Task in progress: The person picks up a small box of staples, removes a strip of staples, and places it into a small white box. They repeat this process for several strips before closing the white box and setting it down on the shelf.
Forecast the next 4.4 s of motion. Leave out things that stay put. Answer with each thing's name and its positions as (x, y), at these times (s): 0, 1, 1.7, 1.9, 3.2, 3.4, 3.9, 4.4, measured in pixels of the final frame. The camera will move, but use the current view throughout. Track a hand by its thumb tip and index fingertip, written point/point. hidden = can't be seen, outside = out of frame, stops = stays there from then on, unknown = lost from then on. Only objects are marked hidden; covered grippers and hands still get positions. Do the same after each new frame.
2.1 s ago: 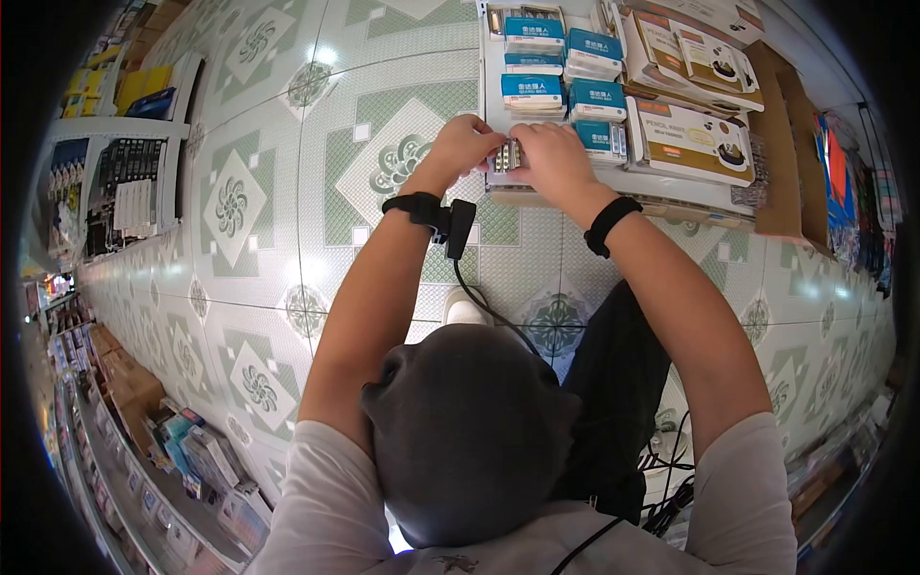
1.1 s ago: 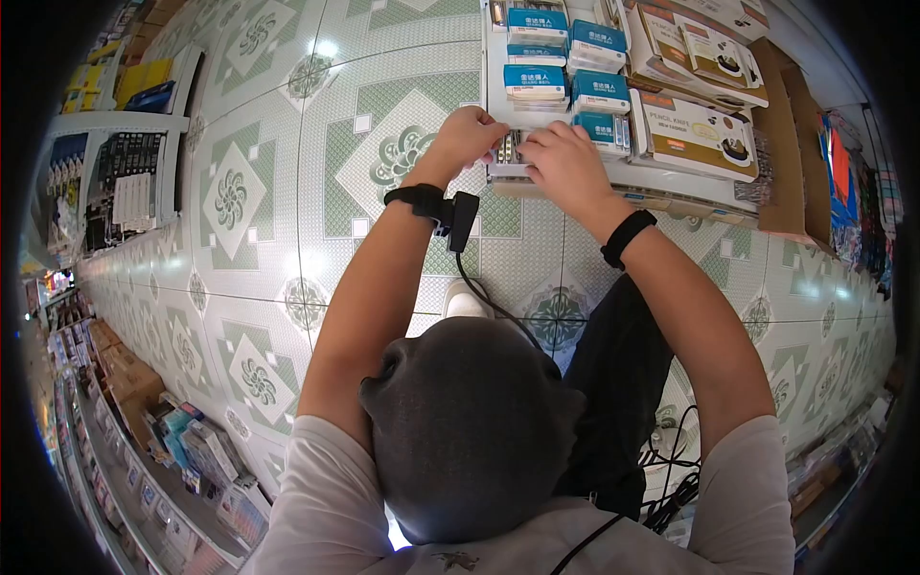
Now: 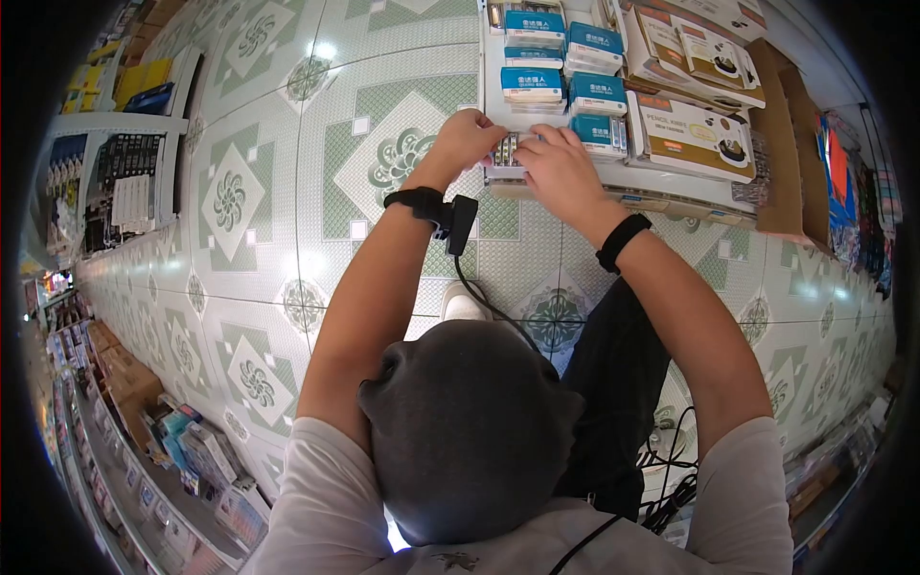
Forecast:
small clear tray of metal strips: (505, 149) (503, 140) (503, 140) (503, 140) (522, 137) (523, 138) (520, 142) (509, 148)
small metal strip: (620, 134) (616, 138) (589, 133) (581, 133) (524, 134) (524, 134) (519, 138) hidden
left hand: (506, 132)/(495, 137) (589, 145)/(575, 140) (592, 143)/(576, 138) (583, 140)/(564, 140) (523, 149)/(498, 143) (521, 147)/(496, 144) (507, 147)/(492, 142) (488, 128)/(470, 136)
right hand: (532, 171)/(519, 154) (627, 156)/(616, 124) (606, 151)/(592, 127) (594, 154)/(581, 130) (544, 169)/(540, 158) (544, 169)/(534, 156) stops

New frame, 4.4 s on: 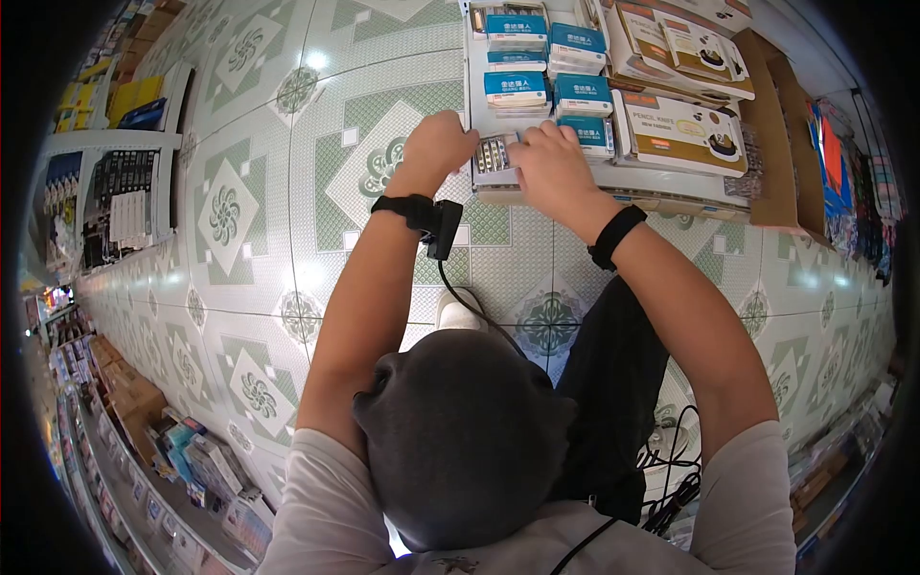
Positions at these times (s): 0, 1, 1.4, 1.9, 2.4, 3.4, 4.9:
small metal strip: hidden hidden hidden hidden (612, 142) (594, 142) (512, 158)
right hand: (525, 171)/(516, 158) (618, 155)/(604, 134) (619, 149)/(605, 127) (616, 157)/(605, 138) (617, 156)/(606, 141) (599, 156)/(593, 138) (525, 174)/(516, 151)

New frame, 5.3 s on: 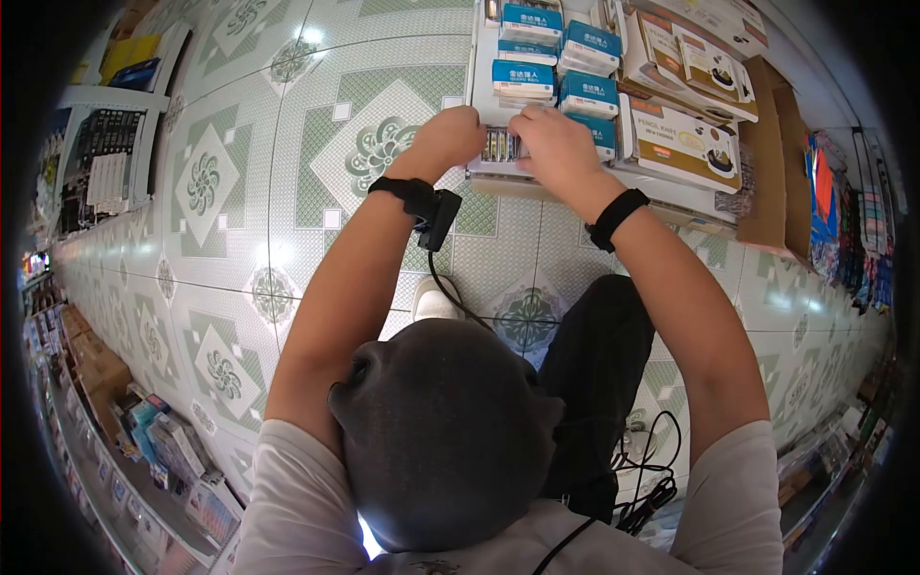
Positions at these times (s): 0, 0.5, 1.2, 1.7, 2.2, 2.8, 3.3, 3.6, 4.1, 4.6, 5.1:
small clear tray of metal strips: (499, 145) (503, 144) (505, 148) (544, 135) (596, 138) stops
large white and gold pencil knife box: (681, 144) (681, 144) (681, 144) (681, 144) (681, 144) (681, 144) (678, 149) (697, 139) (700, 136) (694, 133) (703, 134)
left hand: (479, 123)/(466, 138) (478, 130)/(470, 138) (484, 137)/(471, 146) (516, 123)/(506, 125) (572, 125)/(562, 129) (575, 124)/(552, 135) (638, 192)/(625, 191) (661, 191)/(666, 160) (684, 121)/(679, 95) (668, 90)/(668, 87) (678, 121)/(673, 107)
right hand: (526, 162)/(519, 136) (533, 163)/(533, 159) (537, 159)/(527, 134) (574, 164)/(571, 115) (621, 162)/(616, 119) (642, 181)/(650, 137) (679, 212)/(683, 189) (709, 201)/(714, 159) (723, 158)/(719, 120) (695, 144)/(691, 129) (668, 137)/(663, 123)

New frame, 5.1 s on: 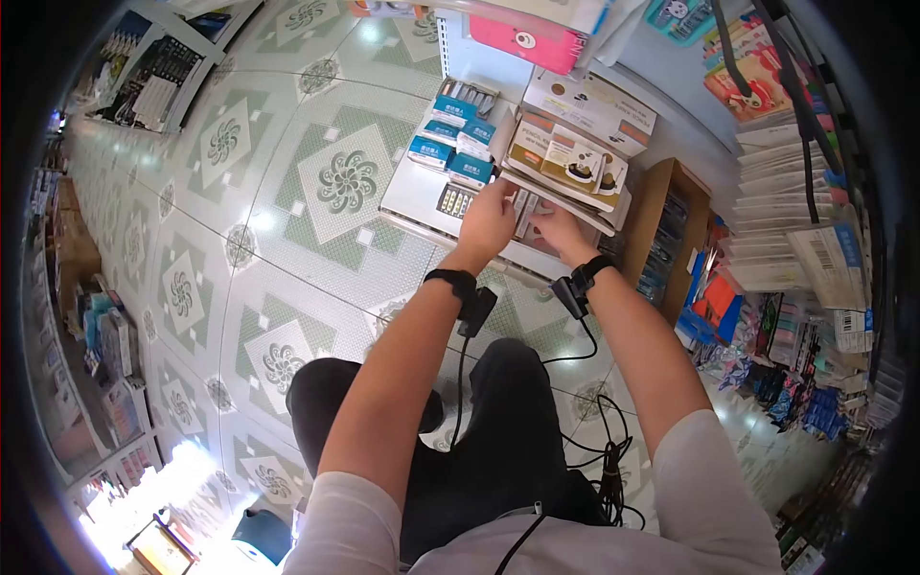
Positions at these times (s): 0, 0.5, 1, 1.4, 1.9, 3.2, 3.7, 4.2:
small white and gold box: (526, 216) (529, 216) (532, 217) (523, 224) (532, 225) (504, 284) stops
left hand: (507, 200)/(512, 190) (515, 215)/(512, 196) (505, 205)/(506, 191) (513, 208)/(514, 185) (506, 207)/(511, 192) (485, 287)/(497, 280) (471, 285)/(480, 280) (479, 280)/(490, 275)
right hand: (525, 213)/(537, 204) (519, 207)/(523, 191) (538, 216)/(538, 206) (521, 215)/(527, 206) (538, 216)/(541, 206) (526, 286)/(518, 275) (518, 294)/(510, 283) (523, 293)/(515, 283)

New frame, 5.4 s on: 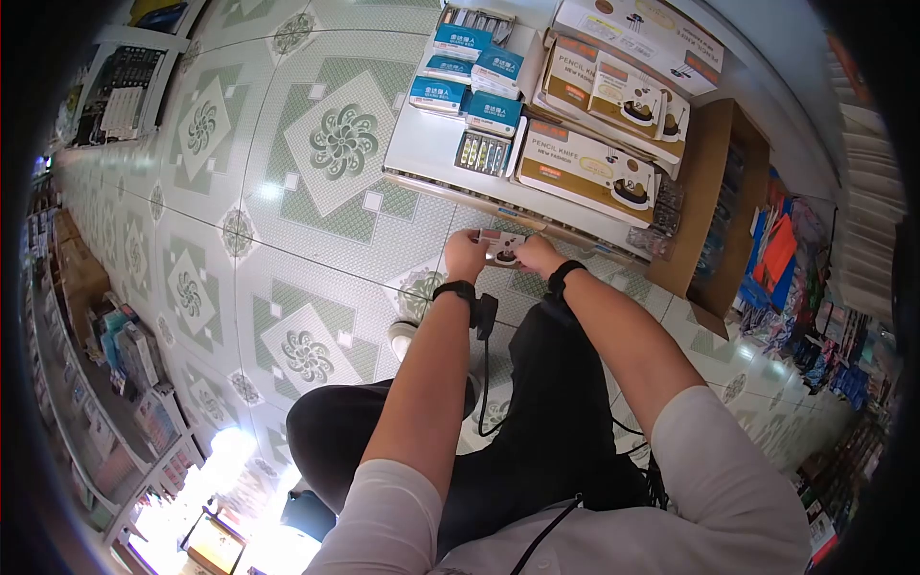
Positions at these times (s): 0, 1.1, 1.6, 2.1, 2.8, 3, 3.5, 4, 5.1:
small white and gold box: hidden hidden (553, 164) (549, 167) (564, 166) (581, 176) (510, 251) (458, 252) (460, 236)
left hand: (484, 242)/(475, 234) (553, 205)/(562, 199) (536, 152)/(537, 129) (537, 138)/(531, 145) (549, 166)/(542, 160) (561, 176)/(550, 167) (512, 246)/(509, 228) (458, 255)/(459, 237) (460, 228)/(458, 214)
right hand: (513, 250)/(514, 256) (580, 220)/(586, 185) (564, 157)/(574, 151) (547, 150)/(552, 144) (583, 168)/(588, 163) (605, 182)/(608, 171) (537, 263)/(532, 253) (545, 275)/(547, 260) (515, 259)/(520, 252)

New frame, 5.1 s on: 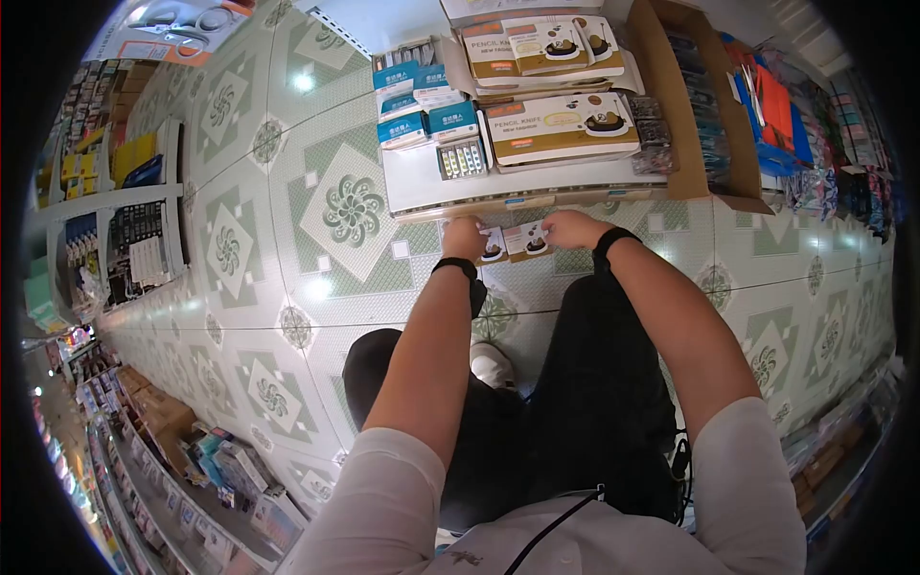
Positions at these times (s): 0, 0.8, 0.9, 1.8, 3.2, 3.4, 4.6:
large white and gold pencil knife box: (559, 128) (559, 128) (559, 128) (568, 122) (576, 107) (577, 117) (575, 121)
small white and gold box: (510, 140) (510, 140) (510, 140) (510, 140) (539, 136) (539, 173) (490, 237)
left hand: (485, 238)/(478, 227) (491, 243)/(480, 225) (494, 246)/(482, 226) (497, 133)/(505, 116) (503, 119)/(493, 101) (511, 138)/(510, 132) (481, 249)/(470, 220)
right hand: (544, 242)/(546, 234) (543, 272)/(546, 223) (543, 273)/(548, 222) (536, 164)/(549, 149) (553, 139)/(552, 117) (557, 170)/(553, 144) (512, 231)/(516, 222)

